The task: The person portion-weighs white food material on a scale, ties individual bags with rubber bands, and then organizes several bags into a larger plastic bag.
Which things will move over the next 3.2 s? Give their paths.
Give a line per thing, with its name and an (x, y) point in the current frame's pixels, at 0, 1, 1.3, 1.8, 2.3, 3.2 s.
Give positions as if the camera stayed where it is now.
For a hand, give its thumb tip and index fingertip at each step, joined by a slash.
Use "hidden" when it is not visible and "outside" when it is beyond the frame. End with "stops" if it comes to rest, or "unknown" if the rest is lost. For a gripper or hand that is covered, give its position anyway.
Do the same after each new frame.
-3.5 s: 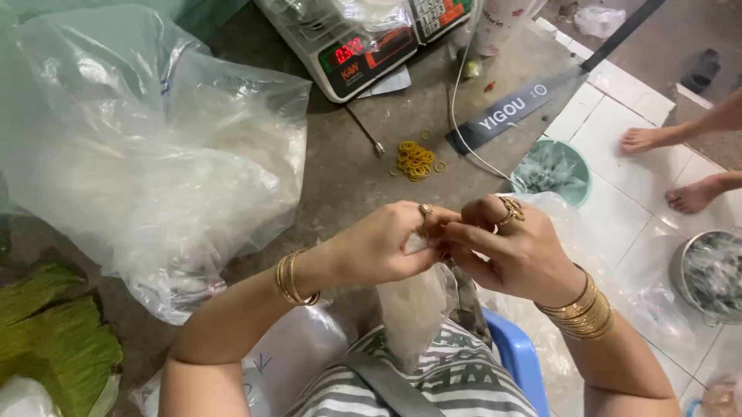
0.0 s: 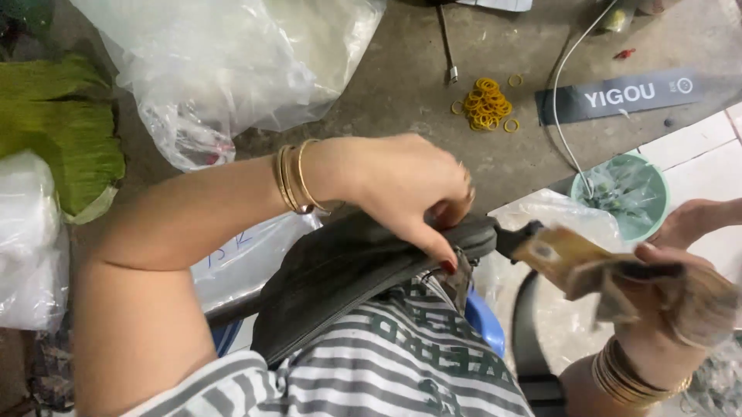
folded banknotes: (620, 278) (430, 115) (464, 325) (272, 364) (344, 201) (379, 233)
left hand: (450, 270)/(447, 218) (405, 173)/(392, 178) (435, 267)/(463, 266) (253, 355)/(257, 348) (297, 227)/(315, 204) (332, 239)/(340, 203)
right hand: (654, 275)/(649, 258) (465, 243)/(522, 142) (470, 247)/(457, 220) (456, 241)/(457, 211) (416, 368)/(422, 357) (435, 298)/(415, 283)

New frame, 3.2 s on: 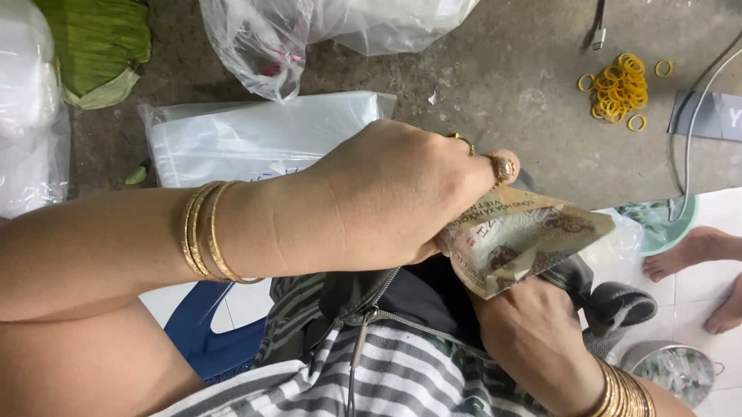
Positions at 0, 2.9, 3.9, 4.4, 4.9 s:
left hand: (444, 224)/(474, 185) (328, 316)/(332, 332) (336, 342)/(310, 284) unknown
right hand: (497, 292)/(477, 271) (718, 290)/(727, 273) (405, 376)/(393, 310) (442, 297)/(444, 286) (469, 338)/(457, 329)

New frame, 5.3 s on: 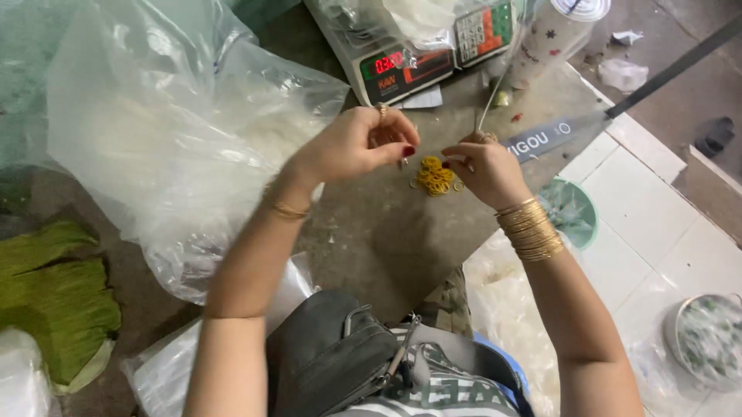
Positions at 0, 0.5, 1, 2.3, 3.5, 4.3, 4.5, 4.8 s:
small clear bag of white food: hidden hidden hidden (391, 197) (378, 208) (378, 197) (378, 209) (351, 239)
yellow rubber band: hidden hidden (425, 155) hidden hidden (390, 131) hidden hidden
left hand: (412, 154)/(419, 145) (417, 162)/(420, 150) (415, 152)/(413, 151) (390, 174)/(391, 175) (403, 159)/(411, 151) (402, 136)/(415, 107) (412, 193)/(421, 163) (404, 184)/(424, 157)
right hand: (449, 164)/(444, 154) (439, 160)/(434, 151) (451, 157)/(451, 180) (447, 198)/(438, 145) (399, 186)/(411, 107) (414, 174)/(416, 161) (414, 165)/(399, 142) (425, 174)/(427, 178)

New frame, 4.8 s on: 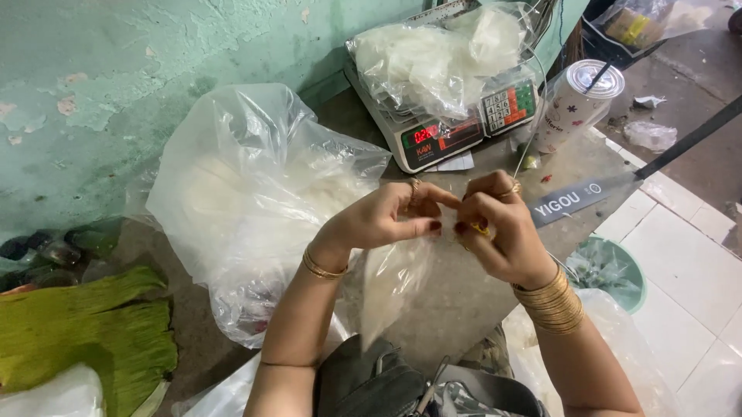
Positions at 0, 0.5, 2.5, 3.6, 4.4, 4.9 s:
small clear bag of white food: (394, 278) (408, 254) hidden hidden hidden hidden
small clear bag of white food: hidden hidden hidden (481, 236) (466, 302) (471, 240)
left hand: (442, 229)/(459, 206) (432, 208)/(426, 183) (279, 237)/(292, 222) (462, 240)/(482, 205) (428, 325)/(398, 297) (407, 248)/(397, 243)
right hand: (460, 221)/(462, 225) (441, 234)/(421, 227) (624, 331)/(628, 325) (478, 187)/(467, 177) (496, 277)/(470, 272) (515, 255)/(519, 250)

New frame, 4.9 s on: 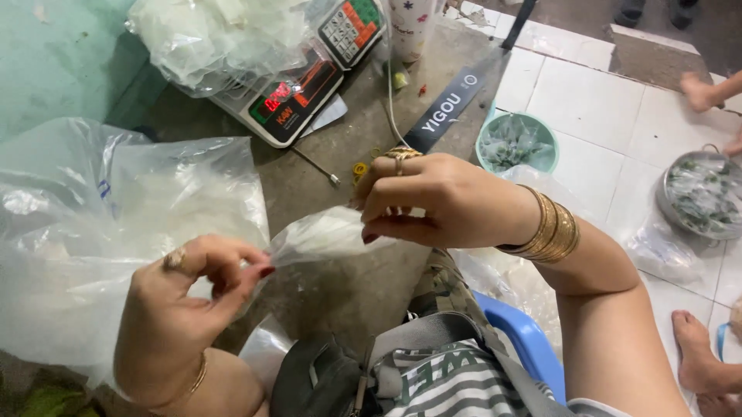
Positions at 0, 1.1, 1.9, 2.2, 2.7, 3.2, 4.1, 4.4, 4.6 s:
small clear bag of white food: (322, 235) (261, 252) (296, 269) (329, 264) (327, 240) (316, 243) (332, 273) (347, 263) (314, 227)
yellow rubber band: hidden hidden hidden (334, 202) (311, 187) (313, 198) (309, 214) hidden hidden
left hand: (263, 274)/(247, 276) (250, 217)/(240, 224) (294, 236)/(299, 226) (326, 216)/(326, 204) (305, 193)/(308, 189) (305, 211)/(309, 207) (325, 216)/(310, 197) (312, 251)/(307, 257) (306, 209)/(307, 171)
right hand: (369, 232)/(371, 224) (384, 200)/(394, 195) (387, 180)/(378, 176) (347, 195)/(337, 189) (325, 184)/(312, 176) (347, 186)/(336, 169) (330, 230)/(321, 203) (343, 206)/(351, 200) (337, 220)/(324, 224)

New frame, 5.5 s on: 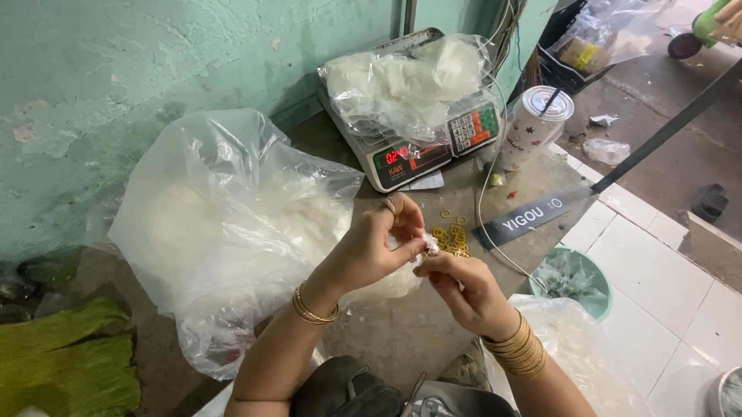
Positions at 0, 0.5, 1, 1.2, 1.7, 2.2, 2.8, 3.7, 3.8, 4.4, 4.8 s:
small clear bag of white food: (397, 271) (401, 267) (406, 280) (415, 272) (491, 300) hidden hidden hidden hidden hidden hidden
small clear bag of white food: (457, 65) (457, 65) (457, 65) hidden hidden hidden (457, 60) (379, 220) (381, 223) (404, 217) (411, 236)
left hand: (426, 246)/(427, 232) (425, 246)/(428, 234) (439, 258)/(424, 232) (434, 252)/(426, 236) (437, 246)/(435, 215) (327, 175)/(337, 171) (308, 181)/(325, 175) (394, 211)/(389, 178) (401, 212)/(393, 176) (381, 202)/(389, 196) (408, 225)/(403, 207)
right hand: (438, 274)/(420, 265) (444, 240)/(430, 240) (451, 253)/(439, 256) (446, 248)/(437, 247) (500, 322)/(501, 279) (568, 293)/(583, 281) (429, 90)/(428, 86) (396, 186)/(399, 144) (402, 195)/(395, 169) (436, 227)/(449, 214) (443, 224)/(453, 195)

